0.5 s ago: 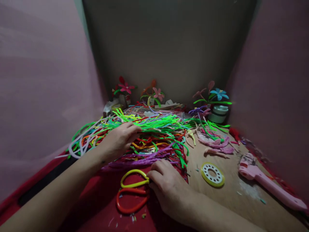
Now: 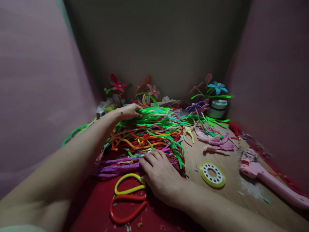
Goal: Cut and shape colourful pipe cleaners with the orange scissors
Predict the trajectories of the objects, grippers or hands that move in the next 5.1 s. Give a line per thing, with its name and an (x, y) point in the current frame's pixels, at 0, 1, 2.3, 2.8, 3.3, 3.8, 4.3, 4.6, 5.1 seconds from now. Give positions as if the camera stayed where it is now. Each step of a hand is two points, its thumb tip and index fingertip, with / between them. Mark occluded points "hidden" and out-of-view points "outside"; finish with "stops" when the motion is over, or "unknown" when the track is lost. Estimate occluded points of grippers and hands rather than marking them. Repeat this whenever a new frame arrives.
bunch of green pipe cleaners: (154, 116) (152, 117) (146, 119) stops
pink pipe cleaner petal: (205, 136) (205, 136) (205, 136) (205, 136) (210, 136) (215, 136) (207, 106) (191, 119) (185, 157)
left hand: (144, 118)/(144, 117) (143, 111)/(144, 105) (141, 170)/(136, 177) (141, 162)/(146, 162) (179, 144)/(181, 145) (219, 140)/(216, 142) (214, 109)/(211, 110) (198, 124)/(194, 126) (187, 159)/(183, 167)
right hand: (143, 176)/(139, 161) (144, 177)/(142, 170) (159, 149)/(157, 151) (164, 146)/(163, 148) (209, 143)/(200, 138) (206, 161)/(195, 154) (204, 157)/(193, 154) (199, 142)/(193, 142) (188, 162)/(181, 159)

